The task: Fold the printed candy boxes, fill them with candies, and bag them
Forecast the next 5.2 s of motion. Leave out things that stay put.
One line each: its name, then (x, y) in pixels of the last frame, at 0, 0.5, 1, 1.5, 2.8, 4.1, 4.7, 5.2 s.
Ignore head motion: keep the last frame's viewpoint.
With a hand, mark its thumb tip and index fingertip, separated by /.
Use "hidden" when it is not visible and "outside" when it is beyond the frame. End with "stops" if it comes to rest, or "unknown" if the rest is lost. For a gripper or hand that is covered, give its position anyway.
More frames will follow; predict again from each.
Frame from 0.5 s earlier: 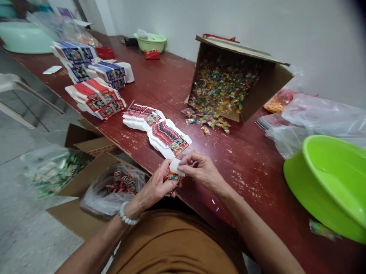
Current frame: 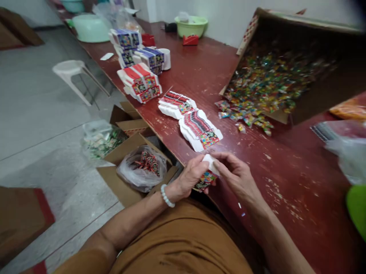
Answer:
red printed candy box: (206, 177) (201, 178) (199, 177) (197, 178) hidden hidden hidden hidden
red printed candy box: (208, 139) (208, 139) (208, 139) (208, 139) (205, 167) (205, 179) (208, 161) (213, 166)
left hand: (212, 162)/(215, 164) (208, 161)/(209, 164) (206, 154)/(217, 156) (204, 162)/(214, 158) (215, 178)/(224, 177) (220, 201)/(217, 190) (230, 177)/(223, 171) (221, 165)/(213, 147)
right hand: (212, 162)/(210, 157) (209, 167)/(210, 168) (204, 164)/(207, 166) (199, 177)/(201, 169) (225, 149)/(222, 148) (223, 197)/(208, 157) (221, 162)/(215, 161) (226, 160)/(229, 151)

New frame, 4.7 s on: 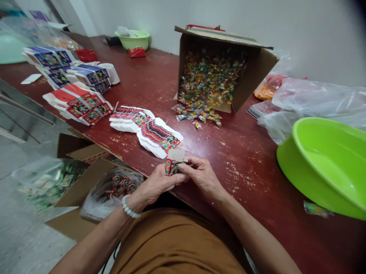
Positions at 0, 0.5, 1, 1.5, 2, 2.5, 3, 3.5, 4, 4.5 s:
red printed candy box: (173, 167) (178, 171) (175, 181) (171, 179) (170, 179) (158, 203) (145, 186) (164, 181) (165, 182) (165, 186)
small wrapped candy: hidden hidden hidden hidden hidden (198, 121) (173, 164) (169, 173) hidden hidden
left hand: (189, 178)/(186, 173) (179, 169)/(171, 153) (179, 169)/(175, 162) (171, 158)/(181, 171) (172, 159)/(179, 158) (159, 192)/(156, 188) (150, 187)/(149, 184) (173, 181)/(178, 168) (168, 160)/(176, 171) (166, 160)/(176, 163)
right hand: (178, 166)/(175, 166) (182, 163)/(186, 152) (179, 166)/(182, 163) (178, 165)/(176, 167) (175, 168)/(175, 171) (195, 124)/(197, 125) (177, 161)/(173, 164) (175, 172)/(170, 163) (175, 162)/(173, 155) (171, 168)/(165, 167)

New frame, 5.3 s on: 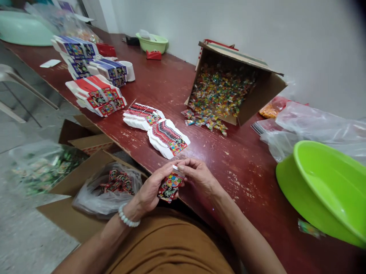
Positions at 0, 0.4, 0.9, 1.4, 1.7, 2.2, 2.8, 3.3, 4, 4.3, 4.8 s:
red printed candy box: (170, 186) (170, 186) (170, 184) (166, 186) (166, 185) (178, 165) hidden hidden hidden hidden hidden
red printed candy box: (177, 145) (177, 145) (177, 145) (177, 145) (177, 145) (177, 145) (178, 145) (179, 145) (177, 175) (176, 173) (182, 164)
left hand: (174, 165)/(184, 161) (171, 169)/(182, 162) (173, 167)/(179, 160) (173, 166)/(181, 165) (172, 165)/(180, 161) (178, 145)/(186, 143) (123, 161)/(120, 159) (162, 149)/(159, 136) (183, 177)/(193, 174) (186, 176)/(188, 176) (191, 170)/(185, 163)
right hand: (178, 167)/(179, 170) (177, 166)/(178, 170) (173, 169)/(176, 172) (172, 174)/(172, 177) (172, 171)/(172, 174) (175, 185)/(176, 149) (174, 152)/(184, 136) (188, 139)/(192, 141) (185, 167)/(184, 149) (185, 170)/(185, 147) (187, 159)/(189, 148)

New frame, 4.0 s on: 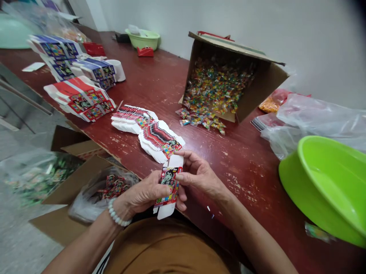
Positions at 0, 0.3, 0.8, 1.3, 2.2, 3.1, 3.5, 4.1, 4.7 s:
red printed candy box: (168, 186) (167, 185) (176, 171) (176, 190) (171, 187) (162, 209) (128, 230) (157, 186) (162, 192)
small wrapped candy: hidden hidden hidden hidden hidden (183, 120) (191, 130) (166, 180) hidden
left hand: (172, 193)/(186, 185) (176, 190)/(181, 187) (184, 179)/(179, 169) (178, 181)/(174, 172) (170, 163)/(185, 176) (166, 196)/(169, 195) (125, 231)/(134, 219) (160, 196)/(166, 184) (165, 175)/(175, 183)
right hand: (176, 179)/(176, 156) (175, 182)/(176, 154) (179, 167)/(182, 154) (180, 172)/(181, 172) (174, 170)/(173, 169) (188, 126)/(181, 120) (189, 132)/(188, 131) (169, 179)/(167, 182) (167, 182)/(168, 169)

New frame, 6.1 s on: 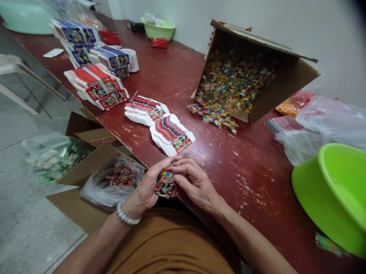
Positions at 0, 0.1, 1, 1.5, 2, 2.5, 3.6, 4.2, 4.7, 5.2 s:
red printed candy box: (165, 183) (155, 179) hidden hidden hidden hidden hidden hidden hidden hidden
red printed candy box: (181, 142) (181, 142) (181, 164) (177, 177) (179, 172) (177, 173) (180, 181) (183, 173) (182, 174) (177, 173)
left hand: (171, 159)/(181, 158) (164, 159)/(171, 157) (179, 156)/(186, 156) (184, 186)/(193, 179) (192, 176)/(191, 171) (196, 180)/(187, 162) (190, 167)/(181, 151) (191, 158)/(195, 156) (190, 159)/(195, 157) (178, 153)/(186, 160)
right hand: (174, 178)/(168, 174) (173, 175)/(168, 166) (197, 145)/(197, 147) (189, 169)/(185, 149) (189, 160)/(186, 163) (184, 162)/(187, 154) (190, 164)/(191, 163) (194, 158)/(195, 158) (194, 157)/(196, 161) (189, 160)/(190, 159)

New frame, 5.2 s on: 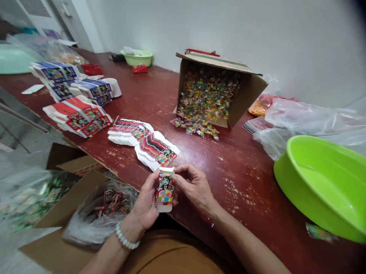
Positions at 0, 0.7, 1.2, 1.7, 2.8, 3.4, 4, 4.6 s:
red printed candy box: (165, 190) (162, 194) (161, 197) (164, 191) (168, 193) (173, 207) (144, 208) (162, 193)
small wrapped candy: hidden hidden hidden hidden (217, 138) (215, 134) (194, 161) hidden
left hand: (163, 170)/(172, 176) (159, 171)/(173, 174) (160, 169)/(178, 176) (160, 169)/(178, 186) (167, 170)/(178, 179) (176, 195)/(177, 192) (153, 211)/(158, 204) (166, 176)/(173, 176)
right hand: (172, 176)/(174, 175) (167, 178)/(164, 183) (166, 180)/(164, 183) (171, 172)/(167, 177) (173, 174)/(171, 180) (212, 138)/(211, 134) (197, 159)/(196, 157) (174, 179)/(172, 177)

